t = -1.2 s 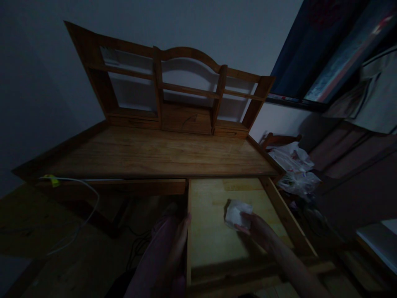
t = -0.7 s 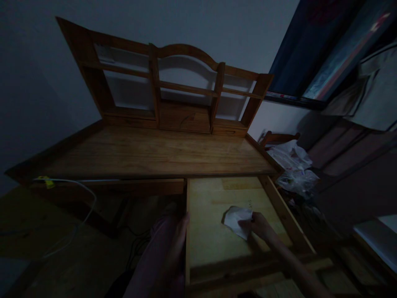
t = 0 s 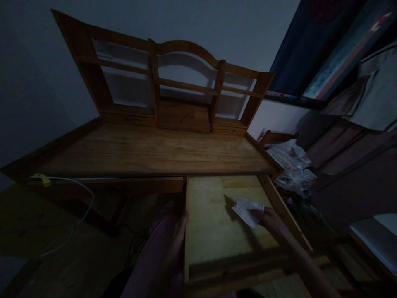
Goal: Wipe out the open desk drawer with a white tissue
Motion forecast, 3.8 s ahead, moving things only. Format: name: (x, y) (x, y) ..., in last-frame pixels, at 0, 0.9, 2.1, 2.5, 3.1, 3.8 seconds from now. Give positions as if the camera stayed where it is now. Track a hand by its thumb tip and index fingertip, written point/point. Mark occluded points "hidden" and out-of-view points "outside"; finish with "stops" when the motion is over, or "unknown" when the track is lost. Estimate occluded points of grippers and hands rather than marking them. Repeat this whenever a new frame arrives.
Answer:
right hand: (253, 211)/(249, 214) (263, 219)/(252, 202) (252, 211)/(250, 210) (254, 209)/(255, 217) (258, 208)/(255, 206) (258, 206)/(253, 203)

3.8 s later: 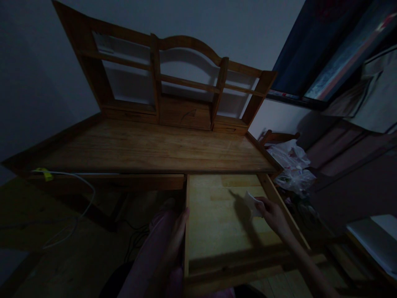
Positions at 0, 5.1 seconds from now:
right hand: (258, 204)/(253, 201) (256, 212)/(251, 202)

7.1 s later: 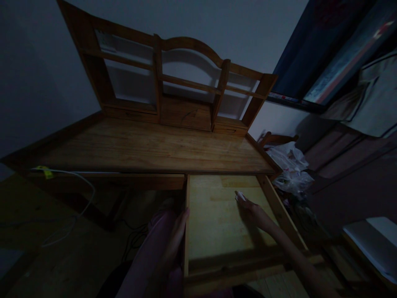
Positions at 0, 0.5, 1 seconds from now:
white tissue: (240, 197) (238, 197) (231, 209)
right hand: (249, 211)/(236, 197) (248, 213)/(235, 195) (237, 216)/(228, 207)

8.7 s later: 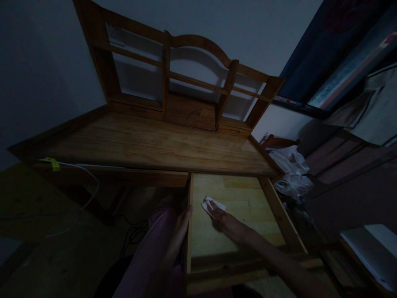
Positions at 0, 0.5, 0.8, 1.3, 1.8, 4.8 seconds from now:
white tissue: (213, 206) (253, 207) (253, 212) (253, 220) (236, 222) (237, 223)
right hand: (218, 221)/(207, 206) (258, 218)/(249, 206) unknown

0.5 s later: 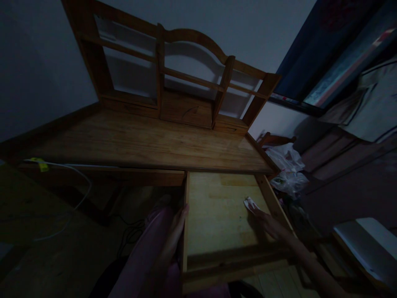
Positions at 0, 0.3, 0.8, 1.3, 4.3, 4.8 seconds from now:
white tissue: (250, 204) (250, 209) (250, 217) (232, 220) stops

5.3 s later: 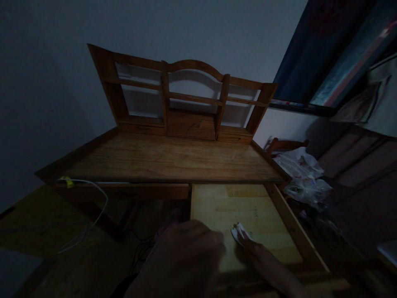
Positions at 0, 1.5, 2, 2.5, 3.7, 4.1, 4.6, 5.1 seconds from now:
white tissue: (240, 233) (279, 223) (218, 223) (206, 234) (237, 222) (217, 224) (209, 229) (209, 230)
right hand: (246, 249)/(235, 229) (286, 235)/(273, 222) (226, 247)/(210, 220) (223, 257)/(202, 237) (234, 241)/(223, 228) (227, 249)/(211, 222) (222, 255)/(201, 230) (219, 256)/(201, 230)

